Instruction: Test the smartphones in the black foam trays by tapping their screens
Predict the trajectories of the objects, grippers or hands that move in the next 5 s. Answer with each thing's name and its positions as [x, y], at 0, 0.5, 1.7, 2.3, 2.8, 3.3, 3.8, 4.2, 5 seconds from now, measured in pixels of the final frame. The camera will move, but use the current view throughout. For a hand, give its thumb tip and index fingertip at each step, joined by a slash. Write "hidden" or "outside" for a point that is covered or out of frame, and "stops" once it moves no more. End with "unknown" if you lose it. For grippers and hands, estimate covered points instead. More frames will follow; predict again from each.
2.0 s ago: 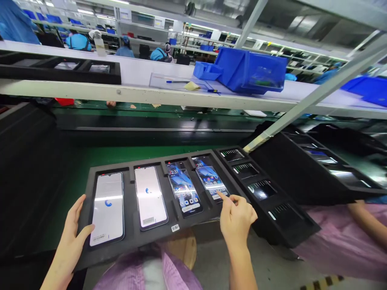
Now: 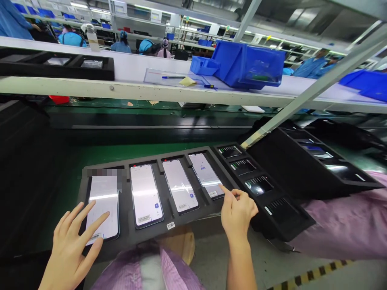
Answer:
left hand: [96, 235]/[107, 212] [78, 216]/[77, 198] [93, 229]/[85, 202] [95, 229]/[85, 201] [95, 232]/[86, 200] [146, 241]/[144, 217] [152, 237]/[148, 209] [151, 235]/[148, 207] [152, 233]/[147, 208]
right hand: [227, 195]/[218, 188] [200, 201]/[193, 189] [116, 232]/[110, 224] [121, 229]/[115, 231] [124, 226]/[117, 225] [175, 206]/[164, 206] [173, 204]/[162, 208] [174, 205]/[162, 207] [170, 207]/[158, 207]

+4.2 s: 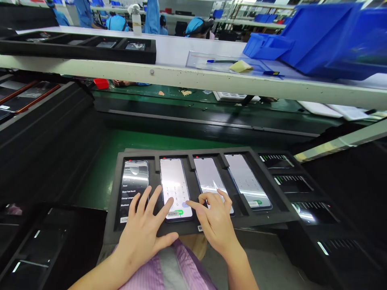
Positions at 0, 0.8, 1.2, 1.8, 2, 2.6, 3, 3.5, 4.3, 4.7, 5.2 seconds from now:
left hand: [172, 227]/[173, 200] [173, 226]/[171, 200] [172, 225]/[170, 207] [210, 235]/[202, 206] [228, 234]/[215, 205] [228, 227]/[215, 206] [226, 226]/[214, 198] [225, 226]/[217, 201] [220, 224]/[214, 203] [219, 224]/[212, 202] [220, 224]/[212, 199]
right hand: [202, 205]/[186, 204] [198, 207]/[182, 202] [200, 205]/[186, 205] [258, 202]/[236, 198] [250, 203]/[229, 200] [247, 202]/[227, 201] [238, 202]/[219, 198] [247, 204]/[227, 202] [231, 190]/[220, 180] [234, 198]/[217, 195] [246, 200]/[222, 200]

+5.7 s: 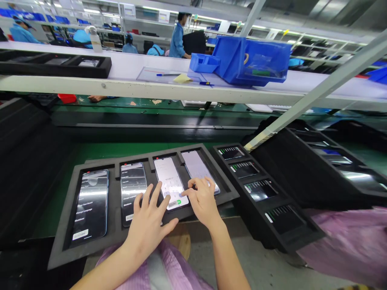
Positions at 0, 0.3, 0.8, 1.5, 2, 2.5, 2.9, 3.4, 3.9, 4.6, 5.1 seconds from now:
left hand: [174, 214]/[169, 199] [183, 218]/[177, 197] [214, 203]/[202, 186] [212, 203]/[200, 180] [213, 203]/[202, 180] [213, 203]/[203, 187] [213, 204]/[204, 186] [108, 225]/[114, 213] [70, 225]/[80, 209] [74, 224]/[84, 206] [71, 206]/[70, 190]
right hand: [192, 188]/[180, 196] [231, 186]/[212, 184] [234, 178]/[215, 182] [225, 179]/[210, 182] [228, 180]/[212, 181] [228, 181]/[213, 182] [232, 181]/[215, 180] [196, 198]/[182, 195] [165, 196]/[156, 190] [208, 182]/[200, 177] [206, 177]/[197, 173]

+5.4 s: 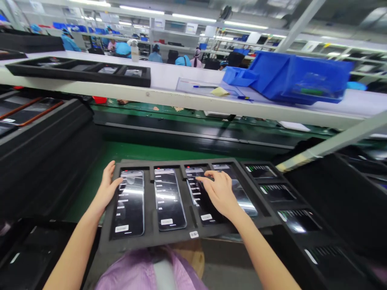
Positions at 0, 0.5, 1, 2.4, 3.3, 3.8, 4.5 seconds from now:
left hand: [123, 176]/[115, 161] [124, 183]/[117, 161] [122, 179]/[116, 162] [120, 207]/[111, 183] [122, 196]/[126, 187] [118, 189]/[125, 183] [117, 220]/[111, 192]
right hand: [207, 181]/[197, 180] [178, 182]/[171, 180] [203, 179]/[195, 178] [256, 209]/[240, 201] [214, 181]/[205, 176] [167, 189]/[165, 180] [182, 222]/[168, 217]

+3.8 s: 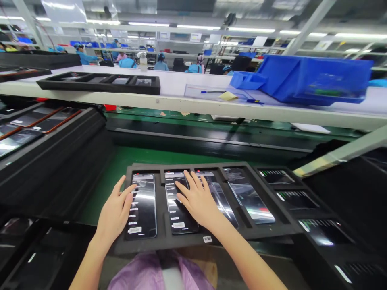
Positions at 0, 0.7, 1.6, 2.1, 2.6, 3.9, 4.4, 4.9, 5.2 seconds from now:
left hand: [131, 191]/[136, 186] [129, 222]/[124, 194] [130, 211]/[124, 191] [129, 210]/[132, 194] [130, 197]/[136, 193] [130, 211]/[116, 187] [133, 213]/[119, 188] [130, 212]/[120, 189] [127, 207]/[133, 197]
right hand: [177, 193]/[175, 183] [194, 226]/[180, 221] [229, 223]/[216, 219] [262, 220]/[249, 211] [187, 189]/[179, 187] [271, 207]/[252, 203] [266, 228]/[247, 218] [209, 232]/[195, 219] [189, 221]/[181, 207]

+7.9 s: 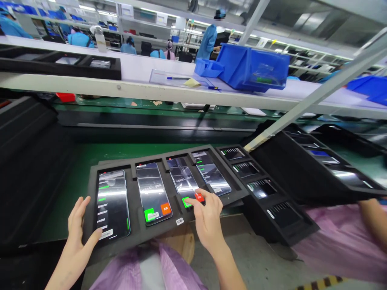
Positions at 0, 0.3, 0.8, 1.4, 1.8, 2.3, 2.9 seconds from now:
left hand: [98, 220]/[87, 197] [97, 223]/[88, 198] [92, 220]/[86, 195] [98, 218]/[91, 192] [98, 215]/[92, 193] [99, 212]/[95, 193] [106, 216]/[133, 186]
right hand: [194, 206]/[181, 201] [158, 220]/[148, 218] [158, 205]/[150, 204] [160, 205]/[152, 204] [194, 195]/[184, 193] [223, 185]/[212, 183] [197, 180]/[210, 165]

